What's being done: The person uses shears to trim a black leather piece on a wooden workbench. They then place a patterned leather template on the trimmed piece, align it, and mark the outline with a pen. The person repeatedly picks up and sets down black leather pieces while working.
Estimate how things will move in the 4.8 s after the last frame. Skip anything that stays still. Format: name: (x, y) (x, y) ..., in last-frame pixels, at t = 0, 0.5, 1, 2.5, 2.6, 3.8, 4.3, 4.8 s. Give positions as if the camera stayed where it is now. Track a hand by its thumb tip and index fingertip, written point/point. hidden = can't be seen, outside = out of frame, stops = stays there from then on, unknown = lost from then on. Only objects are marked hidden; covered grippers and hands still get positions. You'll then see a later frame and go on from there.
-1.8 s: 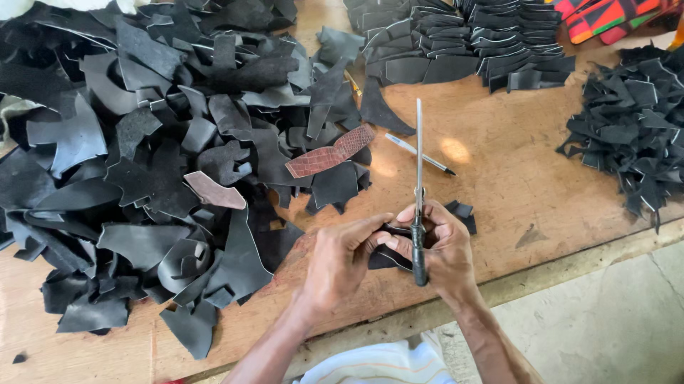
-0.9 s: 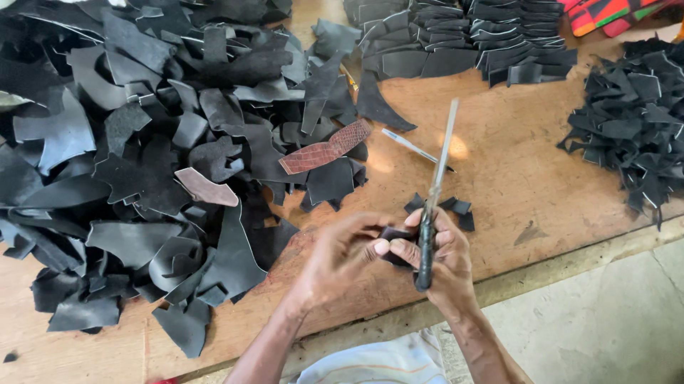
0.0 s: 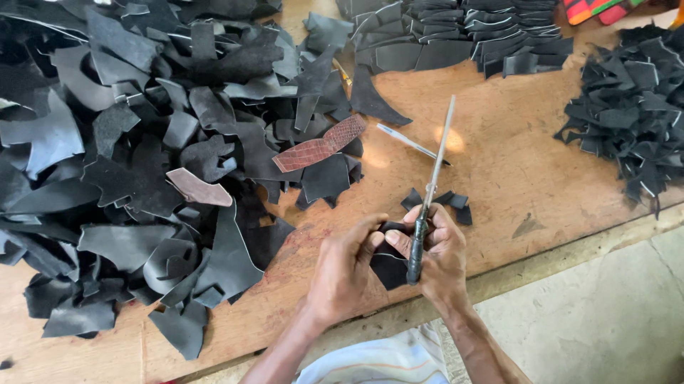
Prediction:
black-handled metal shears: (429, 196) (433, 200) (463, 196) (411, 233) (411, 233) (412, 229) stops
long black leather strip: (391, 233) (387, 231) (383, 208) (370, 149) (369, 150) (367, 146) stops
left hand: (379, 237)/(383, 220) (385, 236)/(382, 218) (390, 238)/(383, 220) (379, 187)/(370, 158) (377, 186)/(369, 158) stops
right hand: (389, 232)/(405, 219) (397, 240)/(414, 224) (399, 226)/(418, 215) (395, 272)/(408, 266) (396, 271)/(408, 267) (398, 268)/(410, 267) (402, 267)/(410, 270) (407, 269)/(413, 272)

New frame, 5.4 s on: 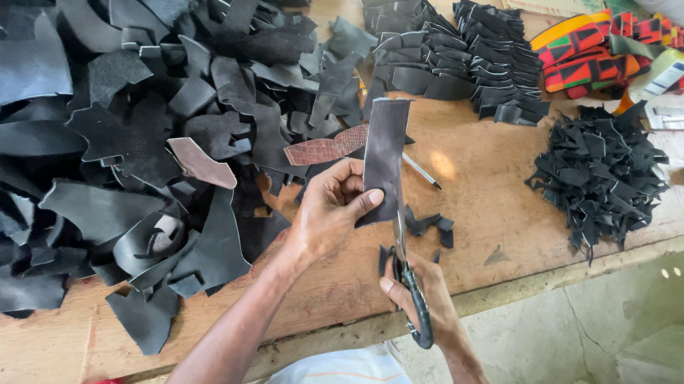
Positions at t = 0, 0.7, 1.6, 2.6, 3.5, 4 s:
black-handled metal shears: (401, 244) (404, 242) (406, 242) (411, 239) (417, 233) (417, 234)
long black leather strip: (384, 162) (390, 162) (395, 171) (400, 179) (394, 184) (394, 181)
left hand: (381, 194)/(383, 179) (382, 193)/(389, 175) (384, 193)/(389, 182) (389, 202)/(395, 196) stops
right hand: (384, 283)/(392, 287) (390, 278)/(394, 279) (387, 281)/(401, 283) (394, 276)/(396, 260) (394, 266)/(396, 259) (395, 266)/(401, 263)

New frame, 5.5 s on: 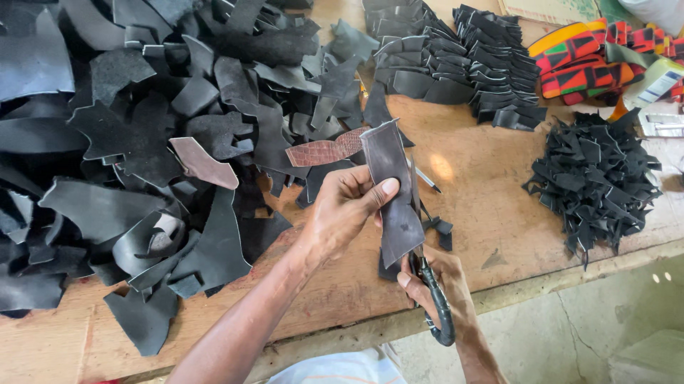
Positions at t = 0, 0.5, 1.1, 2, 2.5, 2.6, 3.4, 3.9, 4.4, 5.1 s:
black-handled metal shears: (418, 243) (420, 243) (418, 244) (416, 239) (417, 240) (417, 241) (411, 234) (419, 227) (442, 230) (376, 229)
long black leather strip: (393, 192) (392, 192) (388, 194) (391, 209) (387, 211) (387, 212) (387, 227) (387, 219) (327, 238) (306, 249)
small angular black leather piece: (388, 271) (388, 271) (388, 271) (388, 271) (388, 271) (388, 271) (388, 271) (388, 271) (388, 271) (373, 257)
left hand: (395, 183)/(403, 188) (395, 184)/(405, 188) (393, 185)/(402, 188) (393, 189)/(407, 184) (392, 192)/(406, 188) (392, 191)/(406, 188) (393, 188)/(408, 181) (382, 191)/(390, 176) (320, 248)/(309, 223) (347, 311)/(341, 267)
right hand: (401, 275)/(407, 278) (402, 274)/(407, 277) (403, 275)/(408, 282) (401, 274)/(401, 272) (405, 273)/(407, 275) (405, 275)/(408, 279) (395, 264)/(388, 250) (401, 265)/(398, 248) (409, 265)/(420, 253) (380, 257)/(382, 247)

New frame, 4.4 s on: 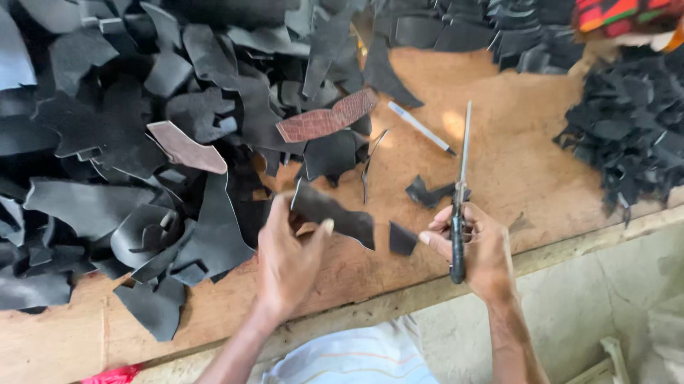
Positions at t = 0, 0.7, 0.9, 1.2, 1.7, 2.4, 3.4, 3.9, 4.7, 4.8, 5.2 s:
black-handled metal shears: (461, 196) (389, 199) (385, 195) (399, 192) (391, 190) (377, 192) (445, 177) (459, 179) (407, 256) (402, 252) (415, 255)
long black leather strip: (333, 214) (315, 226) (316, 227) (316, 229) (315, 234) (315, 227) (317, 227) (317, 227) (348, 252) (364, 253) (393, 268)
small angular black leather piece: (402, 239) (379, 235) (374, 232) (381, 235) (382, 238) (380, 234) (393, 225) stops
left hand: (328, 225)/(314, 199) (362, 285)/(353, 241) (366, 284)/(368, 244) (366, 282)/(365, 241) (363, 297)/(371, 260) (326, 271)/(355, 239) (340, 323)/(335, 323) (345, 257)/(348, 248) (368, 206)/(371, 209) (379, 204)/(382, 205) (406, 220)/(399, 232)
right hand: (425, 235)/(437, 222) (394, 228)/(395, 218) (384, 236)/(390, 218) (386, 228)/(399, 220) (383, 237)/(399, 225) (380, 233)/(388, 218) (425, 216)/(429, 205) (434, 216)/(435, 207) (382, 300)/(384, 288) (376, 294)/(376, 280) (390, 289)/(386, 266)

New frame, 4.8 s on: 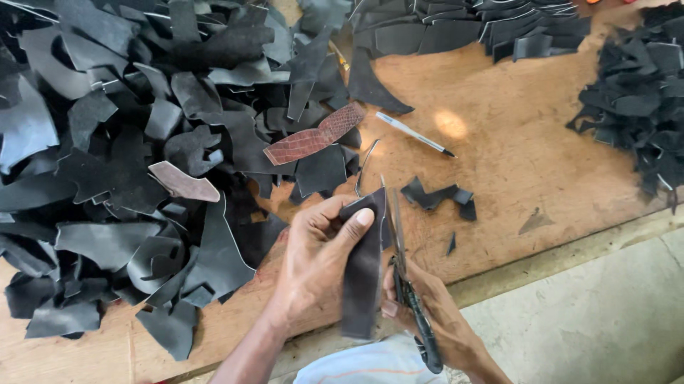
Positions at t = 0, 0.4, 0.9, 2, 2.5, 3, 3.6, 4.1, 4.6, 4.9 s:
black-handled metal shears: (400, 261) (419, 262) (464, 245) (460, 191) stops
long black leather strip: (361, 265) (395, 278) (415, 287) (346, 246) (349, 247) (351, 229) (427, 67) (410, 44) stops
small angular black leather piece: (387, 231) (387, 231) (387, 231) (379, 242) (380, 244) (408, 224) (478, 60) (463, 37) stops
left hand: (370, 215)/(377, 215) (403, 228)/(399, 240) (425, 279)/(435, 268) (356, 241)/(358, 227) (351, 239)/(352, 214) (320, 244)/(326, 203) (397, 67)/(404, 47) (365, 80)/(365, 22) (409, 125)/(408, 95) (436, 109)/(432, 68)
right hand: (381, 305)/(385, 291) (400, 299)/(397, 275) (439, 278)/(463, 279) (380, 239)/(372, 230) (369, 241)/(371, 234) (392, 224)/(396, 222) (456, 60)/(460, 52) (434, 29)/(438, 21) (465, 61)/(478, 29) (450, 69)/(471, 24)

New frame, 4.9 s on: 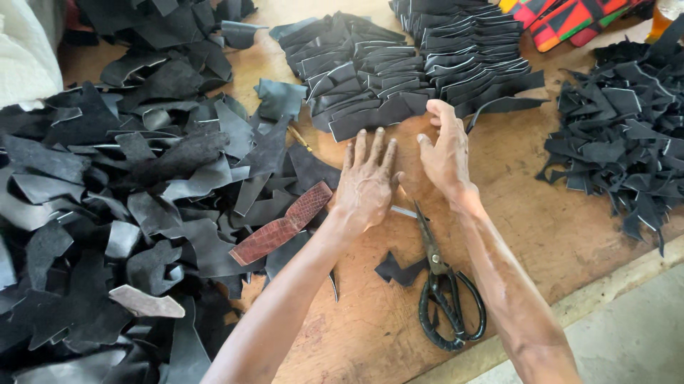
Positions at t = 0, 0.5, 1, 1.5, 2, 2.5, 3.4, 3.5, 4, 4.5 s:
black-handled metal shears: (436, 263) (436, 263) (436, 263) (436, 263) (436, 263) (436, 263) (436, 263) (436, 263) (441, 259) (492, 210)
left hand: (406, 169)/(397, 130) (406, 240)/(399, 205) (375, 300)/(370, 270) (368, 285)/(370, 276) (371, 281)/(363, 286) (376, 286)/(368, 293) outside outside outside (315, 356)/(311, 322)
right hand: (415, 129)/(428, 88) (459, 96)/(500, 62) (488, 95)/(517, 86) (485, 88)/(494, 99) (482, 89)/(492, 100) (481, 94)/(489, 106) (485, 106)/(491, 111) (479, 110)/(485, 115) (448, 258)/(459, 238) (499, 206)/(503, 190)

